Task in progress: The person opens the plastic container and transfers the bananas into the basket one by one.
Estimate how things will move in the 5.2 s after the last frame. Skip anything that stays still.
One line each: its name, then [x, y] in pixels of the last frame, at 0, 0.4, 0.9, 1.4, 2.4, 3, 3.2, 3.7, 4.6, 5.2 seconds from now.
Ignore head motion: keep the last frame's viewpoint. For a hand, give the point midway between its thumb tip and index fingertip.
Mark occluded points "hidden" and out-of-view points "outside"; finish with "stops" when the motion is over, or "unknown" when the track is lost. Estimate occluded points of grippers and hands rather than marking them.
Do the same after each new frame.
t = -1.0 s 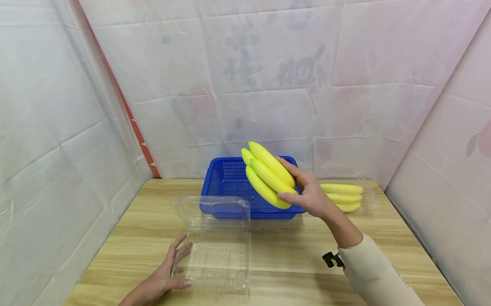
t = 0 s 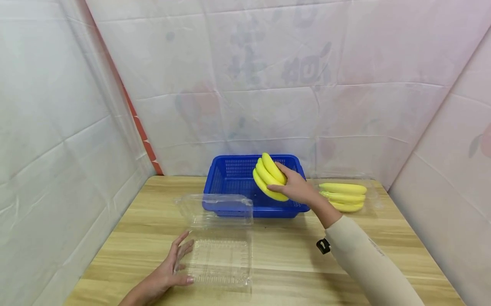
bunch of yellow bananas: [270, 178] [264, 188] [260, 190] [261, 189] [266, 191] stops
right hand: [275, 174] [267, 185] [265, 191] [266, 190] [271, 181] [269, 185] [269, 195] [261, 233] [249, 239] [247, 239]

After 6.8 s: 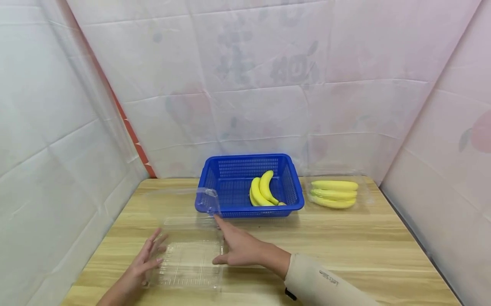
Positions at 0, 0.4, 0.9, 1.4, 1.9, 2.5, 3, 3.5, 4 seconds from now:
empty clear plastic clamshell container: [188, 243] [170, 242] [164, 236] [163, 229] [166, 228] [168, 224] [171, 219] stops
left hand: [163, 243] [146, 238] [136, 232] [135, 230] [135, 234] [137, 226] [138, 216] [137, 215] [133, 215]
right hand: [216, 238] [199, 239] [188, 231] [186, 223] [191, 225] [195, 231] [197, 226] [197, 224] [198, 221]

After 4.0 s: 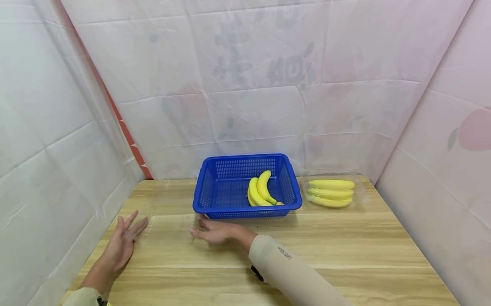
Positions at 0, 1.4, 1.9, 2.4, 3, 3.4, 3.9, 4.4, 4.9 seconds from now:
clear plastic container of bananas: [331, 192] [331, 192] [331, 192] [331, 192] [333, 193] [333, 193] [333, 194] [332, 197] [332, 205]
left hand: [131, 217] [188, 248] [227, 248] [233, 244] [243, 246] [246, 246] [260, 242] [284, 235] [311, 215]
right hand: [196, 222] [273, 240] [316, 224] [356, 183] [364, 175] [362, 174] [361, 176] [361, 180] [362, 187]

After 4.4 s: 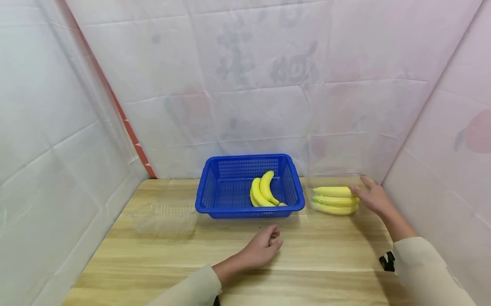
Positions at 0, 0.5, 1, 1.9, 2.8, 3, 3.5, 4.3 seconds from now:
clear plastic container of bananas: [336, 199] [336, 207] [336, 212] [337, 213] stops
left hand: [287, 236] [314, 217] [321, 209] [322, 211] [323, 213] [323, 212] [323, 213] [326, 217]
right hand: [366, 182] [367, 189] [368, 194] [369, 196] [371, 198] stops

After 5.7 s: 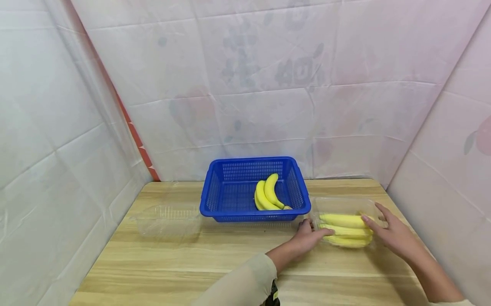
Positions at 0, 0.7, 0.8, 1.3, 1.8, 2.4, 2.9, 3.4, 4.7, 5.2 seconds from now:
clear plastic container of bananas: [345, 227] [346, 232] [346, 233] [346, 238] [343, 242] [334, 247] [325, 248] stops
left hand: [332, 227] [333, 235] [333, 236] [333, 243] [331, 247] [323, 254] [311, 254] [308, 250] [306, 247] [306, 246]
right hand: [380, 210] [381, 215] [382, 216] [381, 220] [378, 223] [369, 228] [363, 232] [369, 245] unknown

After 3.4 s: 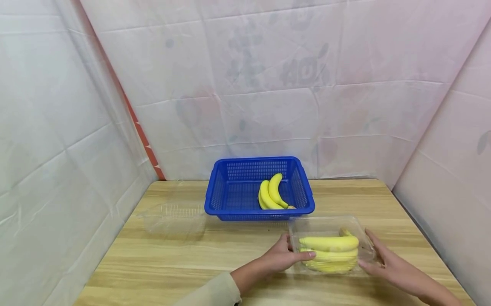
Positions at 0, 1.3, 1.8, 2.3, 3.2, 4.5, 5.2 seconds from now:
left hand: [311, 249] [309, 246] [309, 245] [309, 245] [305, 239] [357, 255] [364, 254]

